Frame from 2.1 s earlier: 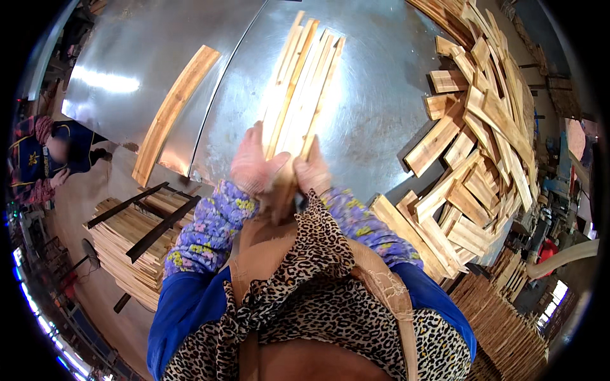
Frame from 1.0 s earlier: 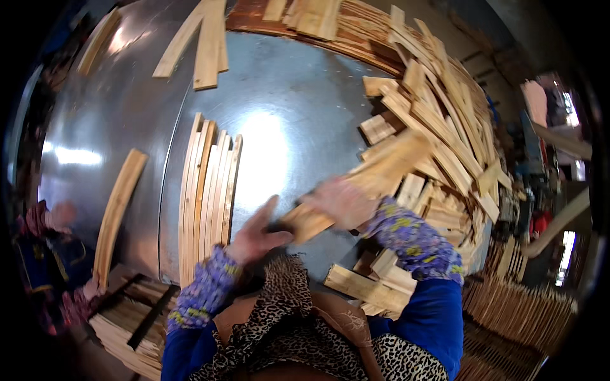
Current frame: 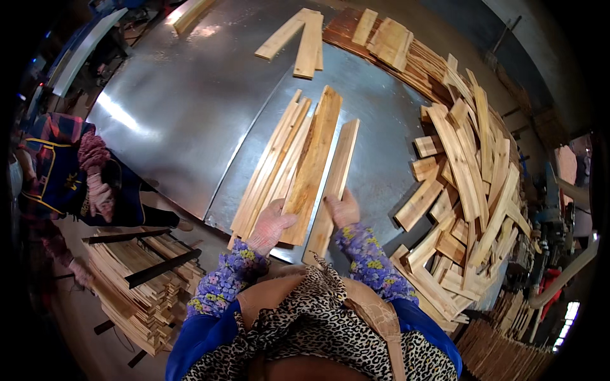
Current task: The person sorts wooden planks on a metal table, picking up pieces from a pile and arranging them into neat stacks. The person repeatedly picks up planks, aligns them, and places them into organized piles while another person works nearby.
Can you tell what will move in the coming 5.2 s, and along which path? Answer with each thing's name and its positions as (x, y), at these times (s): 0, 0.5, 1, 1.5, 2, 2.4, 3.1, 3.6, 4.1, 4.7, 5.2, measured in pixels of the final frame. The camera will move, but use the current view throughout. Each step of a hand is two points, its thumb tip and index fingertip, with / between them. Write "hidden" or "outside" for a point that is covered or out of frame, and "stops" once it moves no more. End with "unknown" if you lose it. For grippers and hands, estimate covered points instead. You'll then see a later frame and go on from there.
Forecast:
brown wooden plank: (313, 162) (233, 126) (249, 90) (240, 128) (240, 128) (240, 128) hidden hidden hidden hidden hidden
pale wooden plank: (335, 186) (296, 185) (318, 173) (318, 173) (318, 173) hidden hidden hidden hidden hidden hidden
light wooden plank: hidden hidden (485, 201) (452, 201) (347, 178) (306, 180) (319, 168) (319, 168) hidden hidden hidden
golden plank with dark knot: hidden hidden hidden hidden hidden hidden hidden hidden (413, 187) (374, 183) (321, 171)
pinkish wooden plank: hidden hidden hidden hidden hidden hidden hidden (469, 146) (458, 207) (427, 204) (357, 196)
left hand: (295, 217)/(297, 205) (220, 186)/(222, 172) (202, 178)/(193, 170) (389, 197)/(381, 185) (340, 202)/(326, 198) (285, 224)/(287, 201) (286, 217)/(286, 196) (310, 227)/(295, 207) (380, 208)/(374, 207) (351, 201)/(350, 193) (301, 189)/(294, 179)
right hand: (328, 195)/(337, 181) (289, 206)/(311, 186) (432, 211)/(448, 212) (422, 221)/(427, 219) (437, 197)/(440, 186) (441, 223)/(447, 208) (345, 175)/(349, 170) (451, 134)/(472, 141) (404, 211)/(407, 199) (418, 209)/(436, 203) (364, 208)/(359, 190)

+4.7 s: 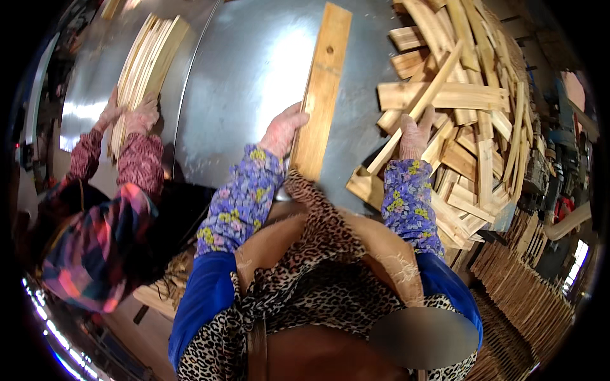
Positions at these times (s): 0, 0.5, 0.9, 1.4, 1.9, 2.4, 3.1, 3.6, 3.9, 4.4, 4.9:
golden plank with dark knot: (321, 90) (258, 93) (225, 104) (225, 104) (225, 104) (233, 93) (243, 170) (248, 331) (262, 374) hidden hidden
pinkish wooden plank: (417, 107) (329, 108) (306, 102) (292, 107) (298, 120) (298, 120) (298, 120) (296, 111) (295, 106) (293, 96) (260, 124)
wide pale plank: (443, 96) (443, 96) (443, 92) (379, 72) (301, 77) (196, 115) stops
streaked wooden plank: hidden hidden hidden (438, 57) (438, 57) (442, 51) (289, 104) (282, 122) (278, 134) (280, 120) (242, 142)
left hand: (308, 118)/(310, 107) (251, 118)/(245, 108) (313, 140)/(316, 133) (295, 144)/(286, 136) (265, 137)/(245, 107) (227, 151)/(205, 135) (260, 223)/(237, 200) (304, 346)/(280, 352) (269, 349)/(272, 359) (226, 271)/(220, 269) (269, 175)/(269, 161)
right hand: (403, 114)/(428, 105) (329, 123)/(323, 101) (379, 115)/(380, 86) (397, 100)/(400, 66) (320, 90)/(297, 65) (449, 94)/(466, 78) (293, 130)/(320, 98) (253, 140)/(263, 101) (261, 138)/(277, 99) (288, 143)/(313, 116) (225, 111)/(225, 94)

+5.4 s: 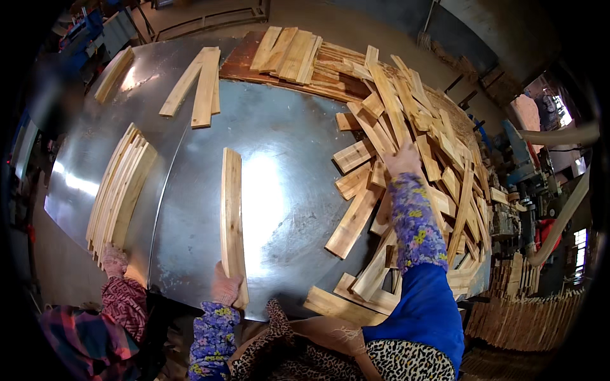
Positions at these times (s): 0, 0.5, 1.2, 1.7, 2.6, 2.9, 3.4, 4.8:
pinkish wooden plank: (230, 224) (241, 205) (248, 208) (253, 199) (227, 212) hidden hidden hidden
streaked wooden plank: (237, 224) (253, 198) (264, 190) (265, 191) (226, 204) hidden hidden hidden
narrow wooden plank: (381, 143) (349, 141) (265, 198) (267, 191) (237, 205) hidden hidden hidden
small stack of planks: hidden hidden hidden hidden hidden (223, 186) (213, 219) (279, 248)
left hand: (240, 274)/(227, 261) (247, 264)/(233, 251) (261, 259)/(246, 243) (260, 255)/(245, 239) (239, 264)/(214, 242) (231, 265)/(217, 244) (231, 255)/(224, 239) (259, 259)/(244, 234)
right hand: (386, 155)/(404, 138) (331, 204)/(335, 187) (375, 103)/(373, 114) (343, 193)/(347, 193) (314, 142)/(335, 134) (342, 121)/(364, 119) (239, 279)/(256, 258) (282, 259)/(308, 241)

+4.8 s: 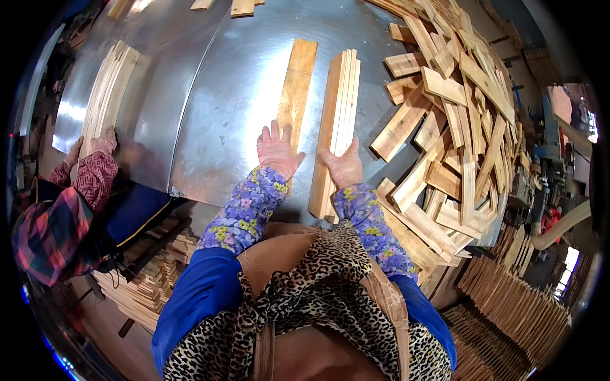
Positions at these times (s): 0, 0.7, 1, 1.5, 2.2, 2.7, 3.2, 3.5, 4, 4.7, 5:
small stack of planks: (337, 129) (316, 132) (316, 132) (316, 132) (316, 132) (316, 132) (316, 132) hidden hidden hidden hidden
orange-toned plank: (295, 100) (237, 103) (418, 146) (436, 289) (433, 266) (440, 245) hidden hidden hidden hidden hidden
wide golden plank: hidden hidden hidden hidden (382, 240) (429, 223) (300, 139) (286, 126) (271, 116) (248, 122) (232, 114)
two-tone wooden plank: (400, 124) (400, 124) (400, 124) (400, 124) (400, 124) (400, 124) (397, 118) (354, 127) (330, 139) (333, 134) (333, 134)
left hand: (296, 151)/(281, 123) (236, 161)/(223, 137) (357, 207)/(368, 179) (337, 228)/(354, 208) (357, 249)/(367, 217) (385, 232)/(385, 217) (301, 121)/(302, 125) (288, 114)/(288, 113) (272, 132)/(248, 108) (247, 142)/(245, 130) (244, 141)/(219, 120)
right hand: (323, 151)/(349, 137) (308, 147)/(330, 137) (371, 189)/(381, 168) (426, 292)/(426, 289) (427, 268)/(422, 267) (453, 254)/(454, 252) (380, 125)/(396, 130) (333, 146)/(343, 146) (310, 186)/(319, 172) (411, 166)/(435, 159) (410, 176)/(434, 164)

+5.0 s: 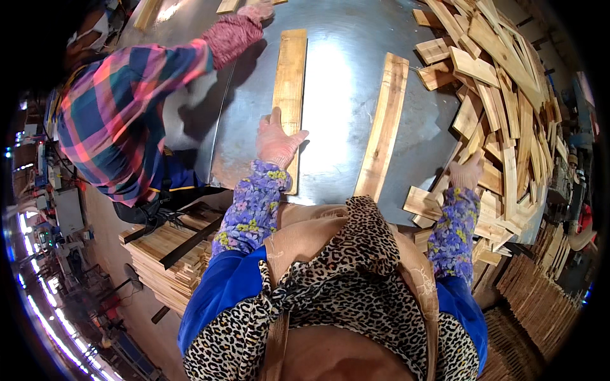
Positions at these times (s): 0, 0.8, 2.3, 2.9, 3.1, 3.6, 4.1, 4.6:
wide golden plank: (289, 105) (309, 99) stops
two-tone wooden plank: (383, 124) hidden (387, 114) (391, 109) (408, 98) (408, 98) (408, 98) (390, 104)
long pale plank: (464, 160) (405, 129) (370, 113) (370, 106) (373, 95) stops
wide cream plank: hidden hidden hidden (431, 136) (412, 114) (342, 58) (272, 3) (272, 3)
wide tan plank: hidden hidden hidden (467, 76) (467, 76) (463, 72) (416, 77) (333, 43)
left hand: (301, 130)/(275, 112) (401, 147)/(401, 140) (369, 144)/(345, 118) (372, 143)/(351, 115) (396, 172)/(383, 133) (336, 78)/(336, 70) (395, 107)/(379, 75) (328, 46)/(328, 39)
right hand: (456, 165)/(478, 152) (423, 169)/(417, 167) (410, 71)/(399, 84) (400, 173)/(397, 166) (373, 192)/(377, 181) (463, 72)/(452, 71) (382, 132)/(394, 126) (378, 129)/(387, 122)

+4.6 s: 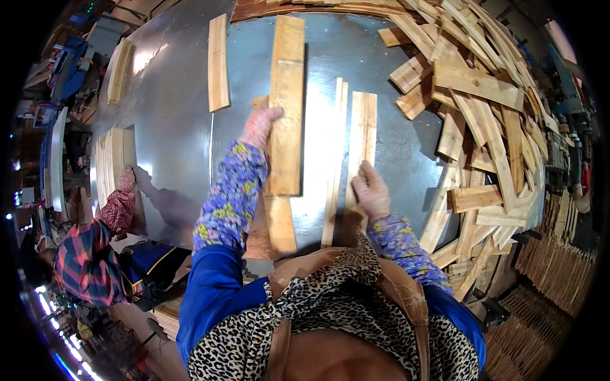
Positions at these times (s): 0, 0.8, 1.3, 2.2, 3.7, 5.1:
long pale plank: (335, 162) (335, 162) (341, 143) (328, 152) (334, 165) (307, 165)
wide tan plank: (287, 105) (317, 109) (359, 13) outside outside hidden
pale knotted plank: hidden hidden hidden (475, 136) (345, 161) (316, 165)
long brown plank: hidden hidden hidden (523, 163) (514, 135) (455, 125)
left hand: (283, 111)/(284, 96) (304, 117)/(311, 103) (345, 191)/(326, 156) (328, 193)/(311, 165) (323, 182)/(338, 182) (321, 214)/(289, 189)
right hand: (355, 179)/(365, 166) (354, 109)/(350, 78) (377, 30)/(392, 22) (438, 167)/(447, 155) (486, 136)/(493, 125) (443, 38)/(443, 32)

